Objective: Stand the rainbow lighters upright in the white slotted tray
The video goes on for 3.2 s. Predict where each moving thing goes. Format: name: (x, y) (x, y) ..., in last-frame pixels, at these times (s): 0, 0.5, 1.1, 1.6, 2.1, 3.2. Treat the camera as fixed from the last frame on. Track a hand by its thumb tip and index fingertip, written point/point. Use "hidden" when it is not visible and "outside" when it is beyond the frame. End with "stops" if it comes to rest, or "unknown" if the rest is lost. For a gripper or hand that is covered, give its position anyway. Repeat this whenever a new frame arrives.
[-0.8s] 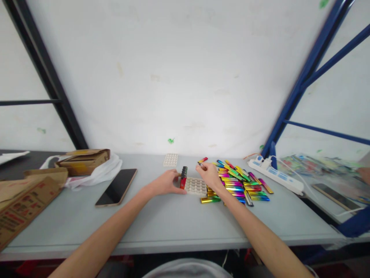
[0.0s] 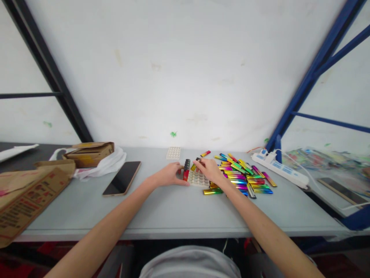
red-gold metallic lighter: (205, 154) (205, 154) (204, 155) (204, 150) (210, 158) (204, 162)
right hand: (192, 161)/(198, 170) (191, 166)/(194, 170) (203, 150)/(204, 150) (201, 150)/(201, 152) (203, 156)/(211, 165) (197, 160)/(200, 167)

